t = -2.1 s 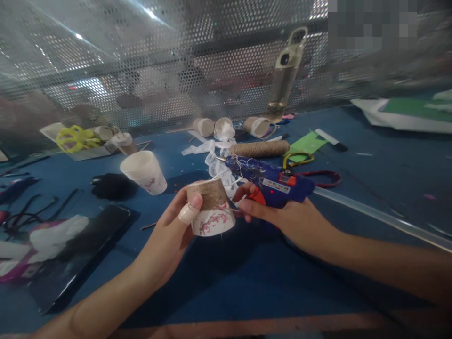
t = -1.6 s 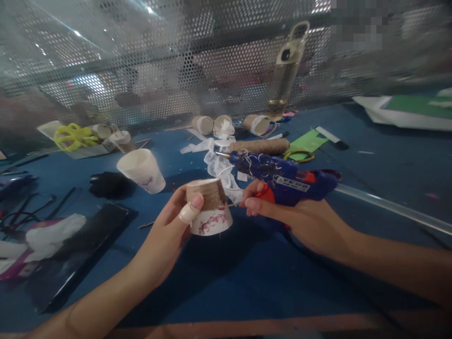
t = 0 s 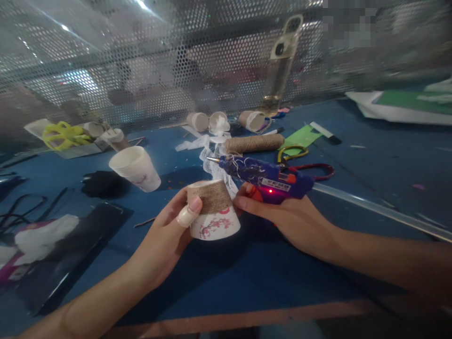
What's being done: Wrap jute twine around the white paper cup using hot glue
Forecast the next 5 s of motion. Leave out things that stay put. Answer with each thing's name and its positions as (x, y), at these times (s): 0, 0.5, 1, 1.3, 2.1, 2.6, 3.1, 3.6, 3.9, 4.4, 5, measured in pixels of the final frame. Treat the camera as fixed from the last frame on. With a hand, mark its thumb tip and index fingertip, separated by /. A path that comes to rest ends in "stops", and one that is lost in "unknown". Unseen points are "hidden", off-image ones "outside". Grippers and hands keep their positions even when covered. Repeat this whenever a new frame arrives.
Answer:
white paper cup wrapped with jute twine: (214, 210) (214, 213) (212, 211) (209, 208) (190, 203) (186, 201) (181, 202) (181, 204) (184, 203) (183, 202) (182, 201)
blue hot glue gun: (268, 180) (273, 183) (275, 185) (276, 187) (284, 185) (292, 208) (294, 222) (297, 223) (296, 225) (297, 226) (287, 208)
left hand: (198, 195)/(212, 184) (201, 198)/(213, 189) (218, 212)/(212, 182) (204, 202)/(209, 183) (169, 177)/(200, 180) (161, 182)/(187, 173) (157, 183)/(184, 169) (157, 186)/(183, 172) (158, 181)/(185, 171) (150, 179)/(184, 169) (157, 175)/(181, 166)

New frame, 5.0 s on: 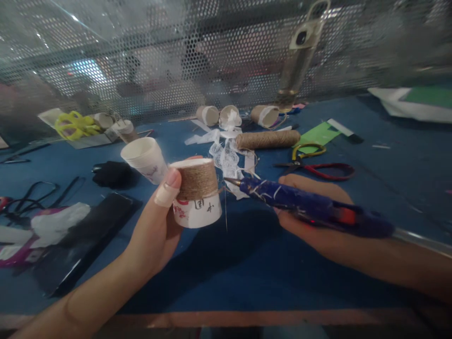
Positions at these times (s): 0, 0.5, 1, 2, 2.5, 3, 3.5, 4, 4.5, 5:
white paper cup wrapped with jute twine: (196, 193) (221, 208) (216, 205) (217, 205) (221, 207) (227, 209) (226, 211) (211, 205) (206, 204) (198, 199)
blue hot glue gun: (309, 206) (293, 190) (297, 175) (297, 178) (296, 176) (289, 177) (286, 178) (293, 181) (334, 192) (320, 214)
loose strand of jute twine: hidden (248, 197) (247, 200) (247, 201) (249, 201) (250, 201) (248, 200) (243, 207) hidden hidden
left hand: (173, 165)/(196, 157) (201, 183)/(220, 177) (197, 182)/(213, 175) (204, 184)/(218, 177) (207, 189)/(219, 179) (214, 191)/(223, 179) (216, 194)/(225, 179) (195, 174)/(214, 173) (183, 172)/(212, 167) (178, 170)/(199, 158)
right hand: (276, 208)/(295, 215) (252, 211)/(249, 183) (254, 186)/(262, 194) (255, 198)/(258, 197) (255, 199)/(265, 195) (251, 204)/(259, 197) (250, 203)/(254, 197) (256, 198)/(256, 198) (273, 201)/(290, 210) (270, 224)/(293, 225)

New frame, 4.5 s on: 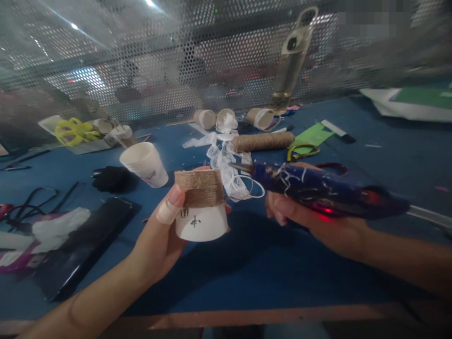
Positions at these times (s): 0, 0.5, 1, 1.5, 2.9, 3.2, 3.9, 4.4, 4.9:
white paper cup wrapped with jute twine: (201, 205) (194, 201) (193, 200) (192, 202) (199, 201) (210, 207) (209, 205) stops
blue hot glue gun: (321, 191) (309, 213) (312, 217) (316, 224) (316, 188) (289, 186) (292, 179) (295, 183) (290, 178)
left hand: (179, 176)/(208, 170) (174, 174)/(195, 161) (171, 177)/(194, 165) (166, 181)/(195, 165) (165, 174)/(196, 169) (177, 183)/(203, 175) (182, 181)/(205, 174) (183, 180)/(201, 171) (190, 184)/(206, 174)
right hand: (266, 202)/(282, 210) (263, 223)/(285, 224) (272, 219)/(291, 224) (276, 224)/(302, 228) (264, 202)/(281, 197) (249, 207)/(247, 186) (253, 192)/(255, 206) (252, 196)/(258, 219) (254, 196)/(255, 203)

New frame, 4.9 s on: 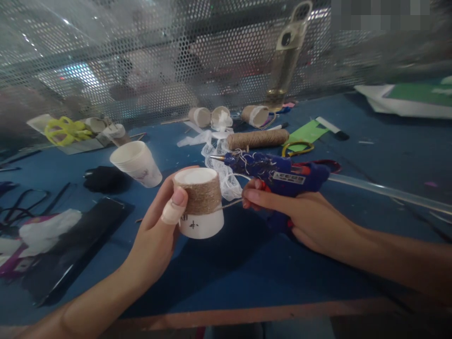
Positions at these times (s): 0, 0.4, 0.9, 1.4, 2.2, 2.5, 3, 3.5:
white paper cup wrapped with jute twine: (199, 202) (200, 203) (208, 207) (209, 208) (216, 215) (210, 211) (196, 209) (188, 201)
blue hot glue gun: (281, 176) (285, 174) (285, 175) (282, 177) (274, 180) (277, 182) (286, 179) (310, 215)
loose strand of jute twine: (233, 202) (233, 201) (235, 200) (235, 202) (237, 201) (235, 202) (234, 201) (234, 216)
left hand: (179, 184)/(196, 173) (175, 182)/(194, 173) (180, 182)/(202, 180) (178, 180)/(205, 180) (196, 182)/(225, 186) (192, 190)/(211, 184) (167, 172)/(203, 174) (156, 166)/(193, 169)
right hand: (245, 195)/(247, 202) (248, 192)/(251, 191) (242, 189)/(249, 191) (239, 195)/(251, 194) (240, 195)/(247, 192) (238, 197)/(244, 189) (244, 191)/(254, 192) (254, 222)/(276, 222)

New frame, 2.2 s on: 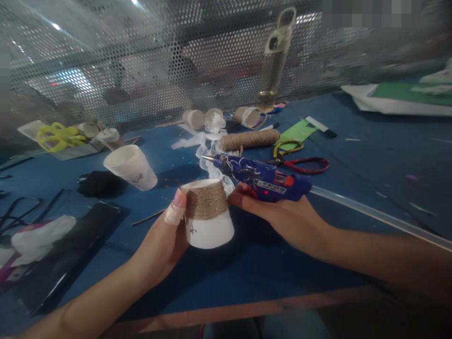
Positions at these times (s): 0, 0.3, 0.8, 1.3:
white paper cup wrapped with jute twine: (208, 214) (202, 211) (188, 209) (181, 201)
blue hot glue gun: (263, 179) (265, 181) (273, 177) (293, 210)
loose strand of jute twine: (229, 200) (226, 201) (226, 200) (226, 214)
left hand: (187, 183)/(217, 186) (183, 191)/(204, 185) (158, 174)/(195, 175) (148, 169)/(186, 171)
right hand: (231, 194)/(238, 191) (229, 196)/(235, 188) (234, 190)/(245, 191) (244, 219)/(264, 218)

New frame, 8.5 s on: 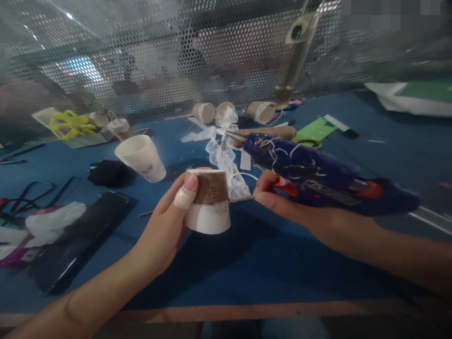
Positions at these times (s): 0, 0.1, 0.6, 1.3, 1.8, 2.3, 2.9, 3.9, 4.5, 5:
white paper cup wrapped with jute twine: (208, 201) (209, 202) (210, 204) (212, 204) (214, 205) (216, 206) (218, 207) (217, 209) (216, 205) (215, 206)
blue hot glue gun: (321, 177) (322, 176) (304, 175) (290, 175) (285, 176) (282, 177) (282, 180) (285, 184) (296, 184) (303, 202)
left hand: (189, 174)/(208, 173) (188, 174)/(209, 174) (188, 172)/(211, 174) (191, 174)/(211, 172) (190, 175)/(211, 171) (194, 176)/(215, 172) (194, 179)/(224, 178) (196, 177)/(224, 177) (199, 176)/(219, 175) (200, 181)/(219, 179)
right hand: (253, 194)/(262, 195) (254, 194)/(263, 196) (251, 194)/(265, 192) (246, 195)/(254, 196) (242, 198)/(253, 197) (243, 199)/(253, 187) (239, 197)/(253, 190) (243, 200)/(250, 196) (246, 202)/(259, 201) (252, 216)/(268, 208)

